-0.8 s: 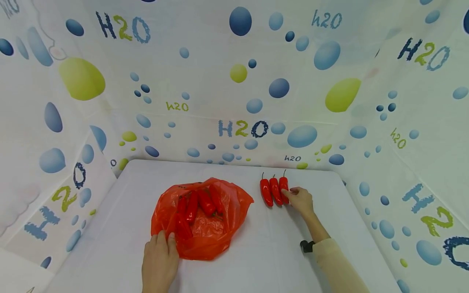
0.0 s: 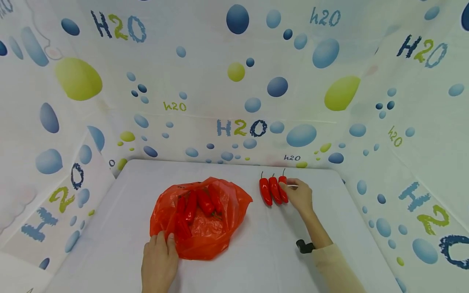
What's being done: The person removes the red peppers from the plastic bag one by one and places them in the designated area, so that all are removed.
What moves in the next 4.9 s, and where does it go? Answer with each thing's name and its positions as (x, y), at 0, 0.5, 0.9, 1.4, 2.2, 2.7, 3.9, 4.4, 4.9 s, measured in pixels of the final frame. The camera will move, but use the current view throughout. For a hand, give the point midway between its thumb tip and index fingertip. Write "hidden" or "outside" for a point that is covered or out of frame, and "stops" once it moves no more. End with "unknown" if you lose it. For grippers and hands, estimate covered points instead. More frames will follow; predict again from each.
red pepper: (182, 229) (182, 229) (182, 229) (182, 229) (182, 229) (182, 229) (184, 229) (189, 221) (195, 216)
right hand: (278, 181) (264, 177) (250, 179) (227, 188) (195, 214) (185, 223) (182, 237) (190, 229) (195, 224)

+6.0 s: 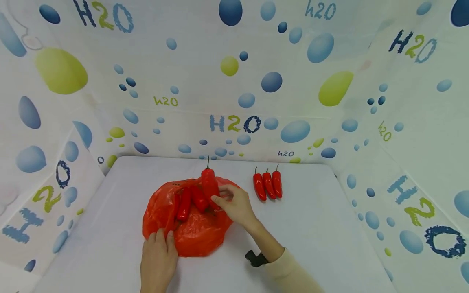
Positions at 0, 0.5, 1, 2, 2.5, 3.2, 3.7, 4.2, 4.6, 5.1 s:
red pepper: (210, 189) (226, 181) (241, 175) (270, 174) (282, 174) (285, 181) stops
right hand: (208, 193) (223, 187) (238, 181) (266, 177) (278, 178) (282, 187) (282, 189) (283, 190) (285, 189) (287, 186)

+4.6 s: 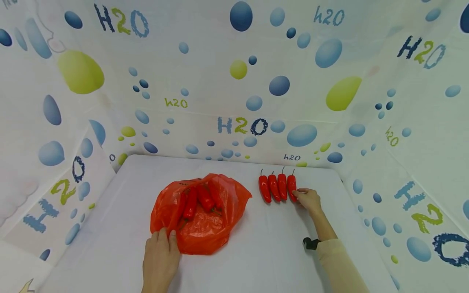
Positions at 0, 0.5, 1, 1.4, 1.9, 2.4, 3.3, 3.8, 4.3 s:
right hand: (290, 192) (292, 188) (277, 181) (264, 178) (239, 187) (213, 201) (203, 205) (201, 210) (202, 212)

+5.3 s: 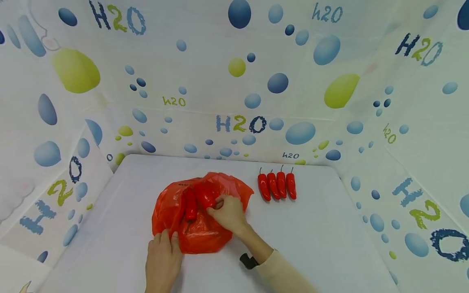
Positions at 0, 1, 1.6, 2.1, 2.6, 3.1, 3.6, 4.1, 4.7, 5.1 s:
red pepper: (206, 197) (214, 195) (224, 193) (237, 190) (253, 192) (272, 194) (286, 200) (295, 204) (296, 209) (295, 209)
right hand: (205, 206) (215, 208) (224, 207) (237, 206) (251, 206) (270, 208) (284, 213) (292, 216) (294, 220) (293, 221)

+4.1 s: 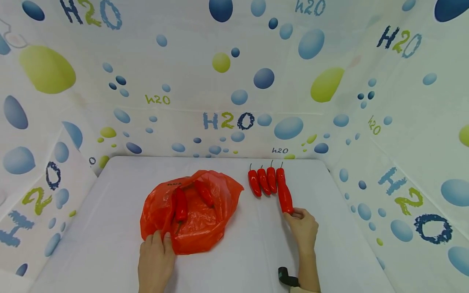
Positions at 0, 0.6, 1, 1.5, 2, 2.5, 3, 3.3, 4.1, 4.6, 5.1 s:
right hand: (283, 211) (285, 215) (284, 216) (284, 216) (286, 204) (263, 189) (234, 189) (215, 192) (197, 199) stops

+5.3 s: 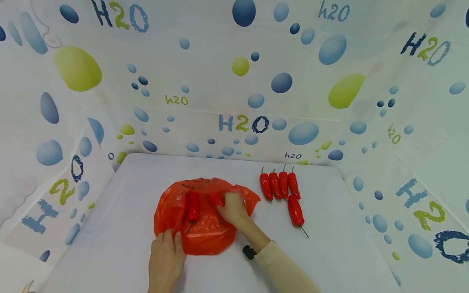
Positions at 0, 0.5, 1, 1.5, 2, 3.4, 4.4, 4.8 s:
red pepper: (217, 199) (214, 197) (215, 196) (218, 197) (225, 194) (269, 196) (282, 201) (285, 206)
right hand: (211, 202) (210, 199) (213, 199) (217, 202) (224, 201) (266, 201) (280, 208) (282, 210)

